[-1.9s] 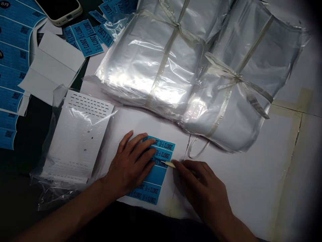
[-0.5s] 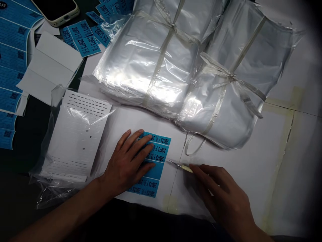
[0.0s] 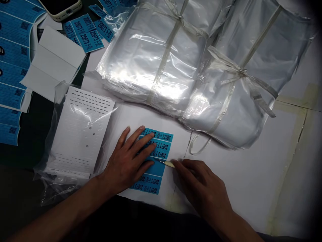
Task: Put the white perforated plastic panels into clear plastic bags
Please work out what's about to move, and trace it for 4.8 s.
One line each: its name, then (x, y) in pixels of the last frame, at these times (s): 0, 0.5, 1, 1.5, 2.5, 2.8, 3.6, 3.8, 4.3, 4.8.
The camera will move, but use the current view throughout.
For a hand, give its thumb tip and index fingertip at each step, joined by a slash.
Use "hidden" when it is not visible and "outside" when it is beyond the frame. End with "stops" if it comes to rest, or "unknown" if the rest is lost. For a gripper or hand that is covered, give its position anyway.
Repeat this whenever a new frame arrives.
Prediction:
craft knife: (168, 163) (165, 162) (174, 165) (184, 167) (173, 174) (200, 161) (173, 177) (164, 172) (154, 166) (153, 165)
blue label sheet: (153, 164) (153, 164) (153, 164) (153, 164) (154, 171) (171, 181) (153, 149) (150, 149) stops
right hand: (184, 174)/(175, 161) (182, 172)/(172, 160) (197, 177)/(183, 162) (204, 179)/(194, 166) (169, 182)/(164, 178) (199, 170)/(191, 178) (187, 195)/(177, 175) (178, 186)/(170, 168) (170, 182)/(161, 165) (166, 180)/(158, 164)

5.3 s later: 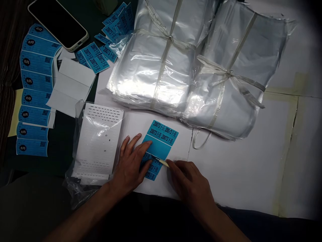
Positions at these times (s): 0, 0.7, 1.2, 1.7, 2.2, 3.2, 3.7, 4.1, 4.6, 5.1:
craft knife: (163, 162) (179, 170) (160, 139) (154, 159) hidden hidden hidden hidden hidden hidden
blue label sheet: (158, 148) (158, 148) (155, 141) (159, 151) hidden hidden hidden hidden hidden hidden
blue label strips with white backing: hidden hidden (147, 174) outside hidden hidden hidden hidden hidden hidden
left hand: (149, 158)/(152, 143) (148, 158)/(152, 143) (157, 201)/(156, 174) outside/(107, 209) unknown
right hand: (176, 173)/(168, 160) (197, 186)/(187, 171) (158, 151)/(162, 133) (167, 173)/(158, 162) unknown

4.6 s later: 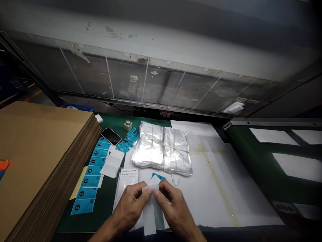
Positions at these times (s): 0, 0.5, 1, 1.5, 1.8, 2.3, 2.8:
blue label strips with white backing: (153, 205) (148, 178) (149, 194) (151, 184) (151, 182) (150, 182) (146, 184)
left hand: (151, 188)/(148, 202) (151, 182)/(151, 188) (151, 177)/(152, 183) (149, 174)/(150, 185) (148, 173)/(147, 186) (147, 172)/(145, 185) (144, 169)/(145, 178)
right hand: (156, 191)/(161, 200) (156, 185)/(155, 192) (157, 179)/(155, 189) (156, 179)/(155, 192) (156, 178)/(154, 191) (154, 179)/(153, 190) (156, 178)/(152, 185)

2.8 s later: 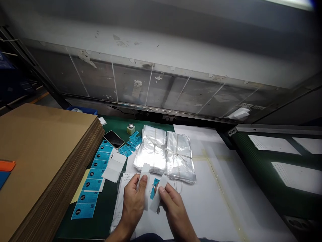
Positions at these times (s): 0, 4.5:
white perforated plastic panel: (298, 177) (267, 175)
left hand: (147, 176)/(148, 185) (204, 173)/(194, 166)
right hand: (160, 186)/(156, 193) (258, 146)/(252, 146)

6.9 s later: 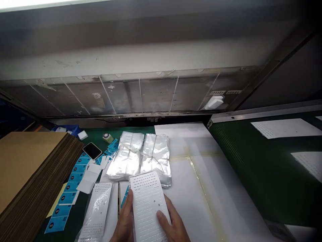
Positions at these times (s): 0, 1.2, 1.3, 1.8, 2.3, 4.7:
white perforated plastic panel: (149, 207) (198, 205) (197, 206) (181, 194) (166, 178) hidden
clear plastic bag: hidden hidden hidden (161, 177) (158, 194) hidden
left hand: (131, 189)/(140, 186) (164, 181)/(162, 180) (164, 180)/(163, 181) (160, 173)/(160, 173) (154, 189)/(152, 193) unknown
right hand: (161, 209)/(158, 192) (204, 208)/(199, 197) (203, 207)/(197, 197) (183, 195)/(178, 192) (167, 188)/(162, 189) (176, 221)/(177, 205)

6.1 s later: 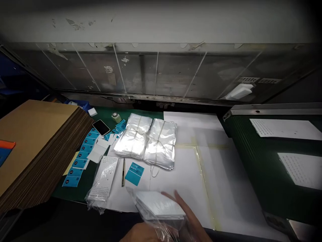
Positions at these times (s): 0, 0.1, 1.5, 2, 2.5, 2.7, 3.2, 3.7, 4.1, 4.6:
white perforated plastic panel: (158, 204) (155, 192) hidden hidden hidden hidden hidden (169, 195) stops
clear plastic bag: (157, 212) (157, 204) hidden hidden hidden hidden hidden (169, 197) stops
white perforated plastic panel: (303, 170) (303, 170) (309, 176) (232, 183) (160, 190) (154, 213) hidden hidden hidden hidden
white perforated plastic panel: (285, 128) (285, 128) (285, 128) (285, 128) (220, 175) (190, 196) (160, 192) (191, 197) (192, 203) (185, 194)
right hand: (175, 192)/(164, 193) (167, 186)/(162, 176) outside (280, 146)/(272, 144) unknown

